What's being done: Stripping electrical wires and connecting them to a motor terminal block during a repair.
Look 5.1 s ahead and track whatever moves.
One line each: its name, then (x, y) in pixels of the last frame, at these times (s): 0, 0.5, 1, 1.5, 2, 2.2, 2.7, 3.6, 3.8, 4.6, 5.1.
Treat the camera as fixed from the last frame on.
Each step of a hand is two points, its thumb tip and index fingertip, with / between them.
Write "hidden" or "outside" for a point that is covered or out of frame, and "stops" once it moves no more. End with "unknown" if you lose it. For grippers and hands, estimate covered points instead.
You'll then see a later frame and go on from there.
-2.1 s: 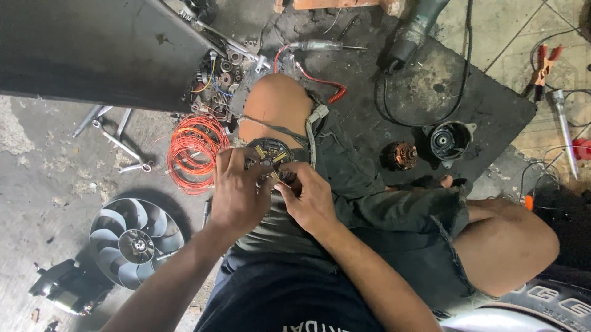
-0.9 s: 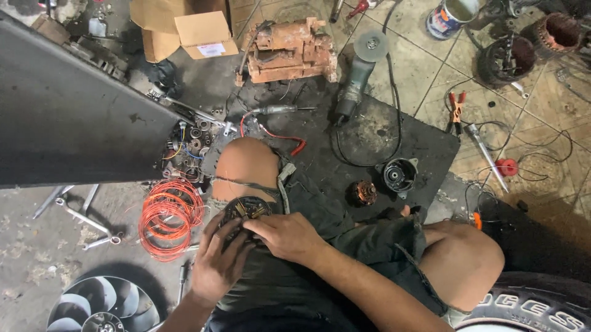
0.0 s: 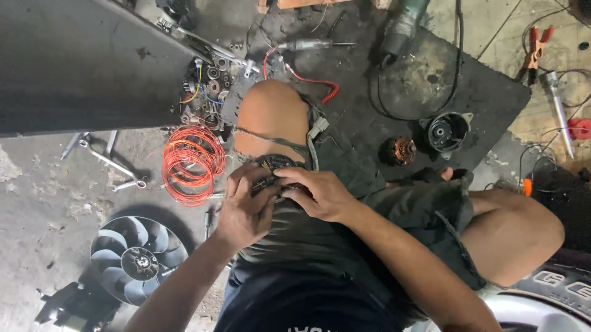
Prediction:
thin copper wire strand: hidden hidden hidden (315, 173) (294, 188) (290, 189) (284, 189) hidden hidden hidden (308, 252)
left hand: (274, 195)/(280, 191) (273, 196)/(276, 193) (273, 194)/(275, 194) (271, 193)/(274, 190) (271, 189)/(272, 189) (271, 188)/(271, 189) stops
right hand: (290, 188)/(275, 169) (319, 187)/(311, 176) (336, 155)/(345, 136) (321, 178)/(317, 169) (307, 189)/(297, 186) (300, 186)/(297, 184) (289, 188)/(289, 189) (290, 190)/(282, 190) (284, 188)/(282, 190) (285, 199)/(290, 198) (278, 218)/(276, 200)

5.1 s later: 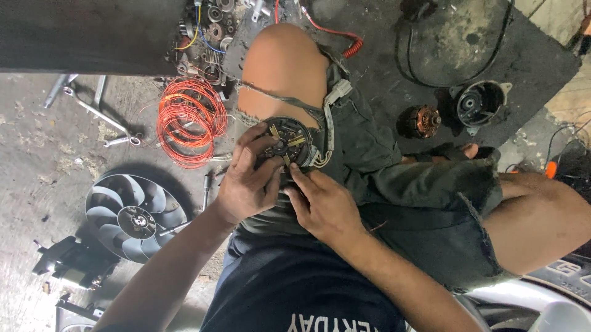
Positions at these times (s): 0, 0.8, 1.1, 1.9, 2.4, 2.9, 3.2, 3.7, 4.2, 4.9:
round motor brush holder plate with connector lead: (286, 144) (285, 145) (286, 148) (276, 141) stops
small cutting pliers: hidden hidden hidden (220, 219) (272, 190) (273, 190) (275, 189) (274, 192) (275, 190) hidden
left hand: (280, 163)/(281, 162) (218, 151)/(218, 145) (228, 183)/(230, 173) (226, 216)/(222, 207) (249, 211)/(242, 205) (251, 211)/(245, 203) (247, 212)/(245, 204) (248, 214)/(249, 201) (251, 210)/(251, 199) (239, 208)/(238, 201)
right hand: (289, 191)/(289, 171) (289, 174)/(289, 111) (289, 169)/(286, 113) (298, 184)/(293, 136) (300, 188)/(295, 138) (299, 187)/(296, 138) (298, 188)/(294, 140) (295, 190)/(292, 142) (296, 192)/(294, 142) (301, 200)/(299, 149)

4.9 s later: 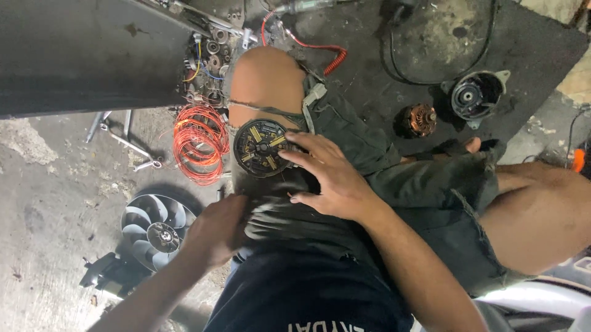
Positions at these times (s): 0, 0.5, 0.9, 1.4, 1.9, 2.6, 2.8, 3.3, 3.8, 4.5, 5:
round motor brush holder plate with connector lead: (263, 148) (262, 153) (262, 153) (262, 153) (262, 153) (265, 158) (257, 170) (273, 160) (274, 156) (280, 162) (281, 159)
left hand: (244, 213)/(244, 207) (241, 211)/(237, 206) (241, 137)/(244, 125) (464, 121)/(455, 119) (479, 117)/(470, 113) (280, 151)/(280, 141) (265, 155)/(265, 149) (254, 148)/(255, 144) (270, 169)/(269, 168) (282, 170)/(278, 170) (289, 159)/(285, 168)
right hand: (294, 200)/(282, 152) (314, 205)/(304, 186) (384, 190)/(385, 174) outside outside (345, 176)/(349, 150) (325, 175)/(331, 153) (296, 132)/(299, 109) (300, 162)/(305, 137) (299, 179)/(295, 166) (299, 179)/(290, 167)

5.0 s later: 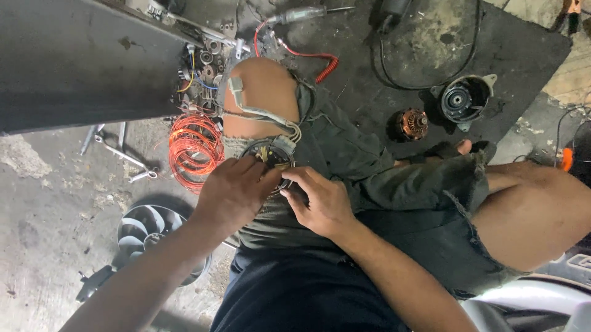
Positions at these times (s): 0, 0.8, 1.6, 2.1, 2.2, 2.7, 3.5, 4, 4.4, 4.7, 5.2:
left hand: (274, 169)/(271, 177) (265, 175)/(261, 185) (269, 170)/(265, 162) (273, 170)/(267, 166) (272, 171)/(266, 167) (269, 169)/(265, 167) (272, 177)/(271, 175) (270, 187)/(271, 183) (271, 178)/(268, 175) stops
right hand: (286, 187)/(276, 176) (280, 188)/(273, 173) (284, 188)/(272, 176) (283, 186)/(275, 166) (283, 187)/(274, 166) (282, 189)/(275, 165) (277, 188)/(275, 165) (278, 190)/(270, 165) (280, 187)/(267, 161) (280, 190)/(264, 164) (280, 188)/(272, 161)

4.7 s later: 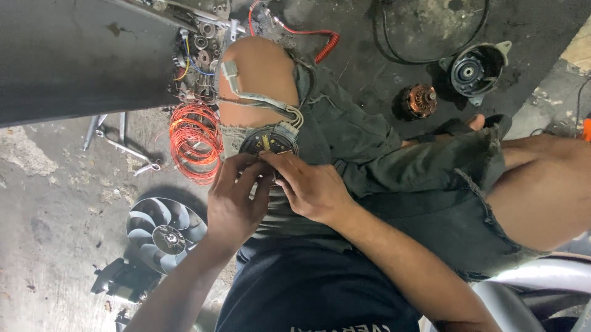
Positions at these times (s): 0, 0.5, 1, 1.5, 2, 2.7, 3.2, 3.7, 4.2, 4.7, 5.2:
round motor brush holder plate with connector lead: (268, 157) (271, 156) (272, 154) (270, 152) (270, 155) (269, 157) (272, 158) (275, 158) (278, 165) stops
left hand: (268, 174)/(267, 167) (268, 170)/(266, 165) (268, 168)/(267, 162) (264, 161)/(269, 161) (267, 161)/(267, 162) (279, 179)/(274, 163) (272, 179)/(274, 172) (271, 173)/(274, 171) (273, 182)/(275, 188) (279, 188)/(282, 184) (280, 189)/(279, 185)
right hand: (280, 180)/(262, 153) (281, 178)/(271, 150) (277, 176)/(275, 163) (280, 174)/(278, 165) (278, 176)/(280, 165) (278, 177)/(274, 159) (285, 170)/(259, 153) (284, 175)/(260, 152) (287, 189)/(277, 166) (339, 188)/(340, 168) (400, 167)/(400, 144)

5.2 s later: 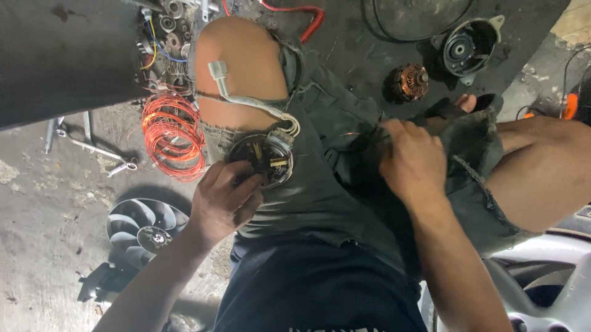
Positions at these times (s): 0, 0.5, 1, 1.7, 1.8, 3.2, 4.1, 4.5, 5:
thin copper wire strand: (350, 135) (338, 154) (323, 177) (285, 184) (285, 183) (284, 180) hidden hidden hidden
left hand: (263, 186)/(262, 181) (261, 184)/(262, 180) (257, 182)/(261, 179) (255, 180)/(259, 178) (256, 181)/(259, 178) (256, 180)/(260, 180) (259, 175)/(264, 178) (262, 175)/(263, 172) (264, 171)/(262, 180)
right hand: (387, 154)/(387, 131) (368, 149)/(364, 132) (332, 184)/(328, 180) (286, 184)/(291, 187) (290, 184)/(287, 187) (292, 181)/(285, 181) (280, 175)/(271, 173) (282, 171)/(274, 172) (281, 173)/(277, 178)

